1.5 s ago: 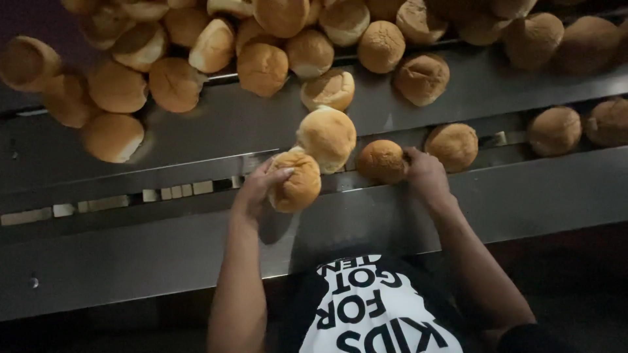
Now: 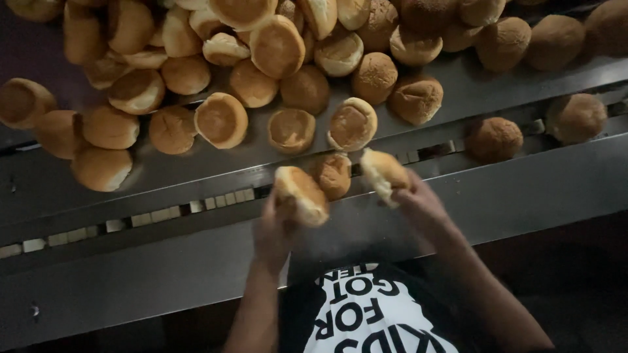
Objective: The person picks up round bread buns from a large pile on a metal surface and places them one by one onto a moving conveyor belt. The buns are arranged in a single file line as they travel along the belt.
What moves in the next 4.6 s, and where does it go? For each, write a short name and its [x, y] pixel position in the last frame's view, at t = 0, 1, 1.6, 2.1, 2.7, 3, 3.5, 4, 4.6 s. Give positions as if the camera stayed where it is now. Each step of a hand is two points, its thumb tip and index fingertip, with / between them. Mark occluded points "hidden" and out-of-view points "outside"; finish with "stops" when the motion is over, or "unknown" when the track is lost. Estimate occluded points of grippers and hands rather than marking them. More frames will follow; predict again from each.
round bread bun: [385, 175] [550, 119] [550, 119] [550, 119] hidden hidden hidden hidden hidden
round bread bun: [300, 194] [525, 117] [525, 117] [525, 117] [525, 117] [525, 117] [525, 117] hidden hidden
round bread bun: [351, 125] [357, 115] [305, 181] [346, 168] [417, 152] stops
round bread bun: [291, 130] [285, 129] [214, 195] [271, 186] [353, 162] stops
round bread bun: [221, 121] [221, 121] [221, 121] [221, 121] [235, 119] [232, 173] [208, 198] [257, 189] [374, 163]
round bread bun: [416, 99] [416, 99] [416, 99] [416, 99] [417, 94] [416, 104] [292, 179] [418, 149] [418, 149]
round bread bun: [374, 78] [374, 78] [374, 78] [374, 78] [374, 78] [374, 78] [374, 78] [374, 78] [348, 130]
left hand: [307, 204]/[281, 181] [301, 159]/[288, 118] [218, 195]/[200, 190] [264, 188]/[250, 177] [251, 126]/[220, 105] [233, 179]/[211, 165] [171, 210]/[191, 189] [250, 192]/[239, 199] [323, 109]/[296, 66]
right hand: [386, 196]/[384, 170] [378, 138]/[371, 110] [314, 180]/[317, 181] [359, 176]/[362, 159] [411, 120]/[432, 77] [418, 128]/[437, 94] [321, 202]/[302, 168] [371, 107]/[388, 72] [353, 155]/[361, 118]

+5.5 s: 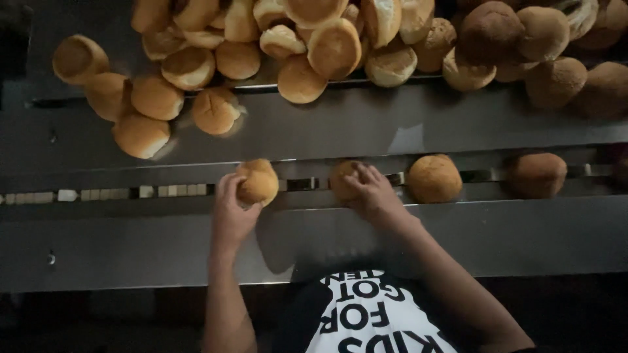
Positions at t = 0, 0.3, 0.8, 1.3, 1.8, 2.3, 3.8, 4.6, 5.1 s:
round bread bun: [348, 182] [506, 154] [506, 154] [506, 154] [506, 154] [506, 154] hidden hidden hidden
round bread bun: [256, 182] [302, 181] [420, 156] [420, 156] [420, 156] [420, 156] hidden hidden hidden
round bread bun: [391, 65] [391, 65] [380, 74] [364, 157] [349, 180] [396, 183] [396, 183] [396, 183] hidden
round bread bun: [334, 49] [334, 49] [334, 49] [336, 53] [248, 139] [247, 190] [377, 181] [377, 181] hidden
round bread bun: hidden hidden outside outside outside [287, 161] outside stops
round bread bun: [301, 79] [301, 79] [301, 79] [301, 79] [301, 79] [301, 79] [261, 184] outside outside
round bread bun: [216, 110] [216, 110] [216, 110] [216, 110] [216, 110] [216, 110] [222, 124] [298, 187] outside
round bread bun: hidden hidden hidden hidden hidden hidden hidden [535, 143] [561, 141]
round bread bun: hidden hidden hidden hidden hidden hidden hidden [370, 138] [378, 171]
left hand: [260, 205]/[245, 179] [313, 208]/[302, 182] [348, 101]/[330, 57] [341, 77]/[328, 35] [223, 144]/[247, 140] [221, 184]/[241, 179] [238, 137]/[223, 115] [319, 190]/[308, 166] [331, 156]/[321, 136]
right hand: [347, 205]/[344, 180] [384, 160]/[382, 130] [371, 98]/[386, 63] [374, 155]/[373, 137] [365, 171]/[368, 157] [310, 176]/[287, 136] [291, 199]/[269, 175] [363, 161]/[368, 116] [474, 151]/[510, 123]

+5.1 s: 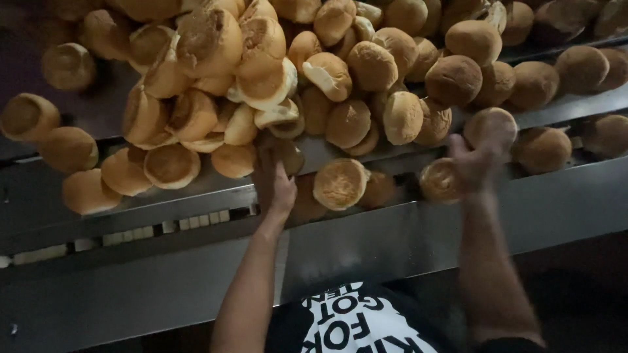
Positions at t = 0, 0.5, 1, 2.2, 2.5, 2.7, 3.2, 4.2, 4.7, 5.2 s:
round bread bun: [284, 157] [231, 216] [336, 199] [484, 172] [484, 172] [484, 172] [484, 172] [484, 172] hidden hidden
round bread bun: [491, 130] [507, 39] hidden hidden hidden hidden hidden hidden hidden hidden
round bread bun: [442, 180] [442, 180] [534, 170] [347, 193] [396, 190] [396, 190] [396, 190] [396, 190] [396, 190] hidden
round bread bun: [341, 183] [341, 183] [341, 183] [250, 227] [312, 208] [543, 201] stops
round bread bun: [402, 118] [402, 118] [402, 118] [402, 118] [402, 118] [454, 122] [469, 133] [427, 206] stops
round bread bun: [348, 124] [348, 124] [348, 124] [348, 124] [348, 124] [348, 124] [359, 122] [286, 214] [363, 216] [363, 216]
round bread bun: hidden hidden hidden [373, 142] [373, 142] [373, 142] [373, 142] [365, 146] [316, 213] [221, 229]
left hand: [293, 175]/[279, 158] [250, 228]/[219, 204] [337, 207]/[331, 191] [208, 241]/[210, 228] [261, 224]/[251, 211] [283, 210]/[280, 201] [368, 153]/[348, 115] [296, 226]/[276, 205] [332, 232]/[285, 190] [240, 223]/[196, 216]
right hand: [422, 152]/[449, 121] [519, 93]/[518, 82] [536, 165]/[543, 162] [348, 228]/[336, 210] [401, 166]/[422, 138] [419, 144]/[453, 113] [474, 130]/[459, 120] [363, 183]/[357, 150] [340, 214]/[330, 187] [425, 143]/[451, 115]

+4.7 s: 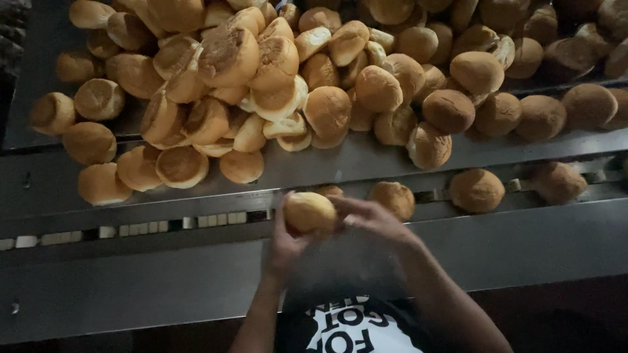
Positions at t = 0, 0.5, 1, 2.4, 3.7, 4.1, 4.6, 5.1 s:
round bread bun: [310, 213] [218, 219] hidden [532, 177] [532, 177] [532, 177] hidden hidden
round bread bun: [429, 145] [427, 143] [317, 206] [430, 178] [430, 178] [430, 178] [430, 178] hidden
round bread bun: [241, 165] [241, 165] [241, 165] [188, 223] [273, 194] stops
dark round bread bun: [448, 111] [448, 111] [448, 111] [278, 213] [407, 190] stops
round bread bun: [182, 166] [182, 166] [182, 166] [182, 166] [210, 179] [272, 227] [270, 240] [263, 212]
round bread bun: hidden [131, 171] [131, 171] [131, 171] [131, 171] [131, 171] [131, 171] [203, 219]
round bread bun: hidden hidden [393, 123] [393, 123] [393, 123] [393, 123] [392, 146] [394, 150]
left hand: [326, 235]/[285, 190] [239, 218]/[199, 207] [241, 186]/[216, 173] [207, 222]/[182, 211] [213, 188]/[205, 168] [259, 201]/[255, 204] [246, 219]/[243, 226] [177, 224]/[173, 221]
right hand: [334, 217]/[327, 191] [426, 158]/[454, 133] [332, 216]/[332, 192] [304, 221]/[294, 193] [490, 289]/[503, 306] [396, 168]/[413, 143] [396, 147]/[406, 133] [379, 177]/[406, 145]

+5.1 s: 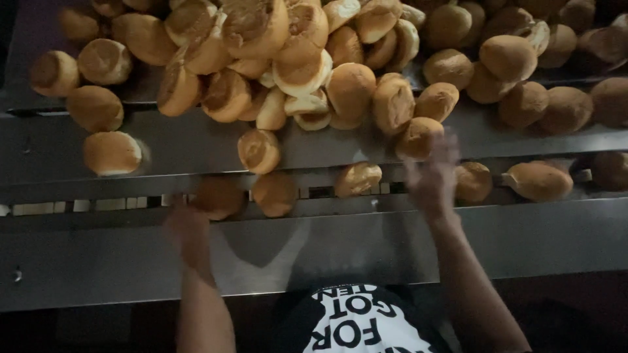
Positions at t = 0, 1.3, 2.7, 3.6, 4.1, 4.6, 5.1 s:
round bread bun: [420, 138] [483, 147] hidden hidden hidden hidden hidden
round bread bun: hidden [398, 189] [418, 170] [467, 175] [516, 180] stops
round bread bun: hidden [452, 183] [573, 155] [479, 154] [480, 177] stops
round bread bun: hidden hidden [267, 203] [363, 195] [345, 186] [446, 171] [446, 171]
round bread bun: [258, 151] [258, 151] [258, 151] [258, 151] [258, 151] [245, 155] [271, 188]
round bread bun: hidden [354, 87] [354, 87] [354, 87] [354, 87] [382, 87] [340, 182]
left hand: [188, 202]/[184, 198] [302, 227]/[283, 197] [363, 203]/[367, 183] [346, 217]/[335, 190] [344, 202]/[334, 180] [255, 162]/[234, 149] [243, 184]/[237, 174]
right hand: [401, 165]/[433, 134] [481, 153]/[511, 115] [552, 170]/[584, 151] [447, 177]/[463, 150] [388, 168]/[388, 132] [388, 91]/[401, 73] [361, 203]/[345, 172]

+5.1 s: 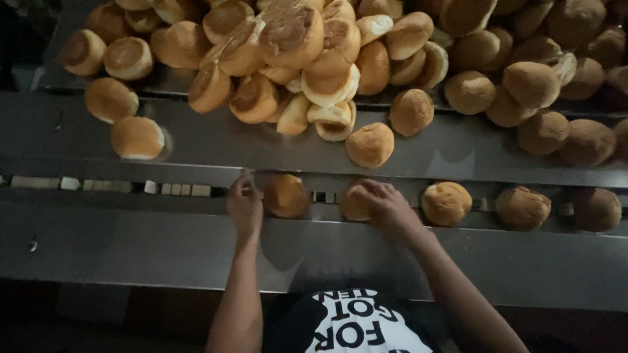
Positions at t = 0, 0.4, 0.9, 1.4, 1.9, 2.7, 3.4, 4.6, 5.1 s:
round bread bun: [286, 195] [324, 199] [397, 207] [397, 207] [397, 207] [397, 207] hidden hidden hidden
round bread bun: [361, 200] [413, 210] [413, 210] [413, 210] [413, 210] hidden hidden hidden hidden
round bread bun: [370, 145] [370, 145] [334, 179] [313, 201] [357, 201] [357, 201] [357, 201] hidden hidden
round bread bun: [291, 34] [291, 34] [291, 36] [223, 23] [252, 145] [344, 203] [344, 203] [344, 203] hidden
round bread bun: hidden hidden [325, 49] [325, 49] [317, 51] [392, 72] [318, 202] [430, 201] [430, 201]
round bread bun: hidden hidden hidden hidden hidden [323, 96] [325, 89] [287, 191] [336, 198]
round bread bun: hidden hidden hidden hidden hidden hidden hidden [366, 190] [388, 203]
left hand: [258, 188]/[253, 178] [327, 208]/[313, 178] [307, 88]/[278, 30] [217, 30]/[215, 16] [236, 141]/[234, 134] [335, 148]/[313, 113] [329, 115]/[308, 89] [290, 194]/[279, 185] [335, 192]/[326, 161]
right hand: [371, 216]/[358, 185] [375, 177]/[383, 144] [341, 184]/[345, 163] [317, 186]/[307, 161] [311, 85]/[313, 36] [403, 73]/[393, 84] [337, 196]/[341, 188] [372, 211]/[367, 187] [411, 174]/[416, 161]

